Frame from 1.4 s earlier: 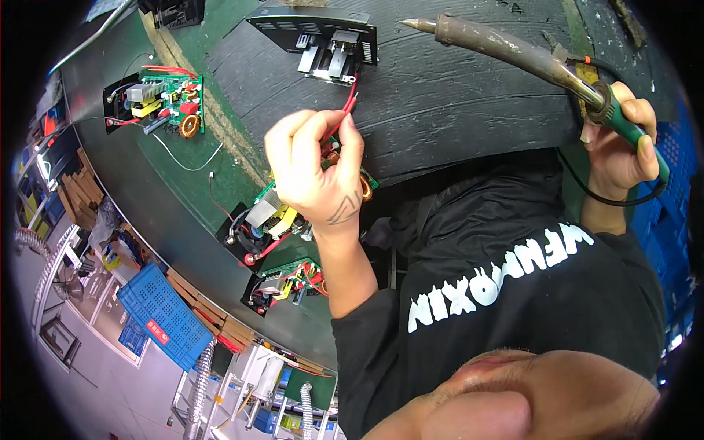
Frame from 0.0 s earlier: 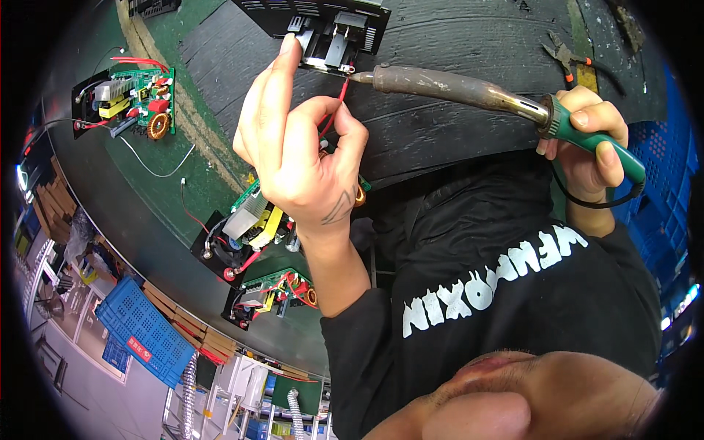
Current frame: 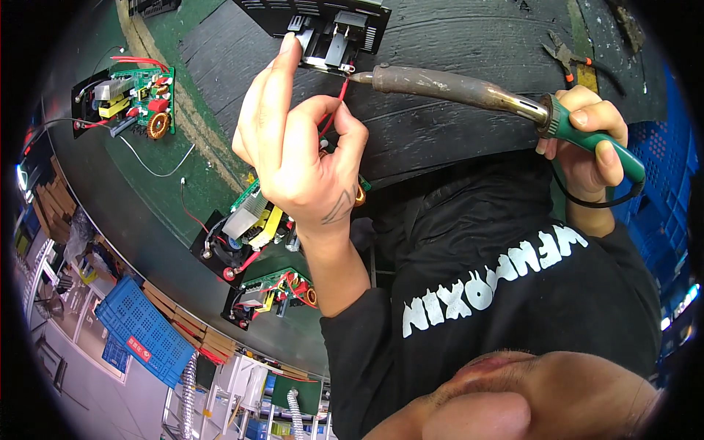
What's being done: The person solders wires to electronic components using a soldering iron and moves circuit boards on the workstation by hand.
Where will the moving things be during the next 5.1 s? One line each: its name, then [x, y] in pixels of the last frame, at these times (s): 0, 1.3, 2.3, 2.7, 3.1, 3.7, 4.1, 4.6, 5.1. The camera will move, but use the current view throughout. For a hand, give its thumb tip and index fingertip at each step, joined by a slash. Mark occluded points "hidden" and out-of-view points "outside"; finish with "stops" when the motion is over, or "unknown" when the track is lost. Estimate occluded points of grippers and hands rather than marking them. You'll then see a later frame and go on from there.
soldering iron with green handle: [512, 102] [507, 100] [517, 99] [521, 99] [528, 100] [545, 100] [552, 96] [548, 93] [540, 95]
left hand: [336, 107]/[333, 102] [337, 106]/[336, 102] [338, 107]/[337, 104] [336, 107]/[336, 103] [336, 112]/[336, 97] [316, 114]/[308, 106] [318, 117]/[310, 98] [305, 124]/[286, 108] [337, 113]/[332, 105]

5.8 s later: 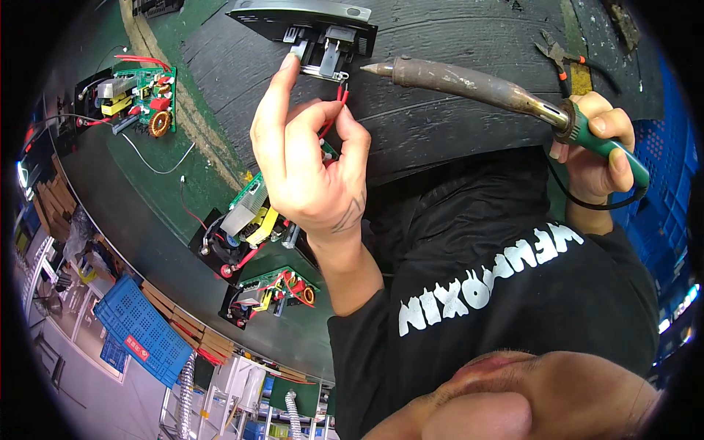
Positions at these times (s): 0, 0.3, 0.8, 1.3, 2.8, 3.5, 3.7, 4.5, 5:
soldering iron with green handle: [526, 103] [519, 110] [510, 106] [504, 102] [506, 103] [500, 100] [500, 101] [519, 100] [528, 99]
black socket panel: [311, 33] [309, 38] [309, 39] [309, 38] [309, 42] stops
right hand: [625, 165]/[592, 122] [617, 166]/[584, 125] [612, 160]/[575, 121] [607, 151]/[567, 114] [609, 154]/[571, 113] [605, 142]/[564, 108] [605, 140]/[563, 106] [625, 152]/[586, 108] [625, 154]/[590, 111]

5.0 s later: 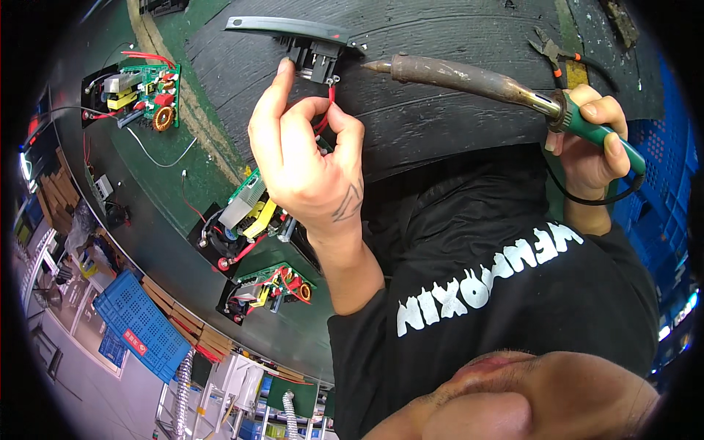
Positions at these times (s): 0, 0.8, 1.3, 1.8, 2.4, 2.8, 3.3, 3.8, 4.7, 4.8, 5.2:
soldering iron with green handle: [521, 95] [562, 94] [520, 78] [449, 49] [423, 46] [393, 47] [526, 51] [604, 88] [590, 81] [585, 77] [576, 77]
black socket panel: [305, 44] [133, 214] [155, 290] [233, 308] hidden hidden hidden hidden hidden hidden hidden
green circuit board with red wires: [264, 208] [205, 278] [173, 256] [200, 305] [200, 305] [200, 305] [200, 305] hidden hidden hidden hidden
green circuit board with red wires: hidden [109, 236] [109, 236] [109, 236] [118, 224] [120, 248] [168, 337] [205, 260] [190, 185] [190, 180] [237, 201]
left hand: [328, 108]/[322, 101] [124, 255]/[122, 252] [155, 299]/[159, 305] [206, 319]/[215, 323] [143, 215]/[126, 225] [141, 246]/[126, 247] [189, 293]/[170, 225] [202, 234]/[207, 186] [230, 192]/[180, 137] [217, 186]/[177, 146] [239, 200]/[209, 172]
right hand: [621, 149]/[583, 105] [639, 163]/[615, 115] [626, 151]/[586, 95] [585, 103]/[531, 51] [544, 76]/[495, 42] [523, 62]/[468, 30] [655, 160]/[609, 83] [664, 186]/[647, 127] [655, 169]/[638, 116] [652, 158]/[632, 106] [647, 151]/[622, 102]

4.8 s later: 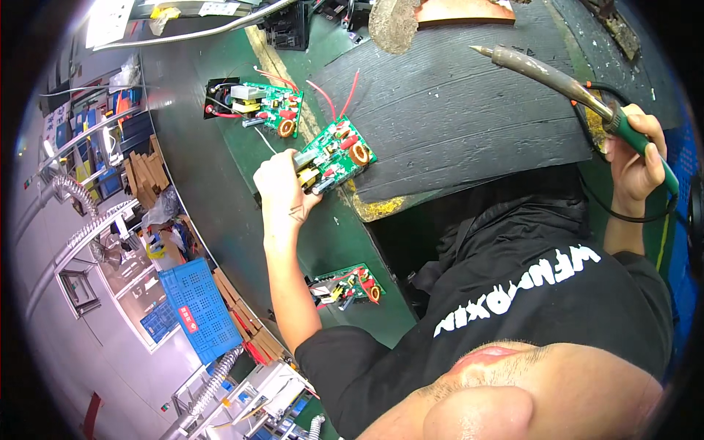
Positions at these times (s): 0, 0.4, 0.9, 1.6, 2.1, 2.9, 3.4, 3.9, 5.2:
soldering iron with green handle: [588, 99] [582, 101] [597, 112] [604, 115] [612, 114] [601, 104] [596, 107] [581, 115] [534, 120]
green circuit board with red wires: [324, 161] [352, 181] stops
black socket panel: hidden hidden hidden [336, 91] [398, 83] [403, 77] stops
silver solder wire: [265, 140] [265, 140] [265, 140] [265, 140] [265, 140] [261, 136] [342, 120] [340, 103] [339, 112]
left hand: [321, 190]/[295, 151] [340, 201]/[319, 176] [314, 41]/[263, 50] [313, 103]/[329, 99] [401, 76]/[397, 92] [292, 159]/[290, 153] [422, 167]/[428, 147] [421, 135]/[417, 129] unknown
right hand: [655, 151]/[628, 110] [650, 147]/[620, 110] [660, 164]/[637, 127] [665, 166]/[642, 130] [670, 172]/[651, 135] [665, 162]/[644, 122] [661, 162]/[636, 121] [653, 162]/[625, 124] [603, 143]/[572, 121]

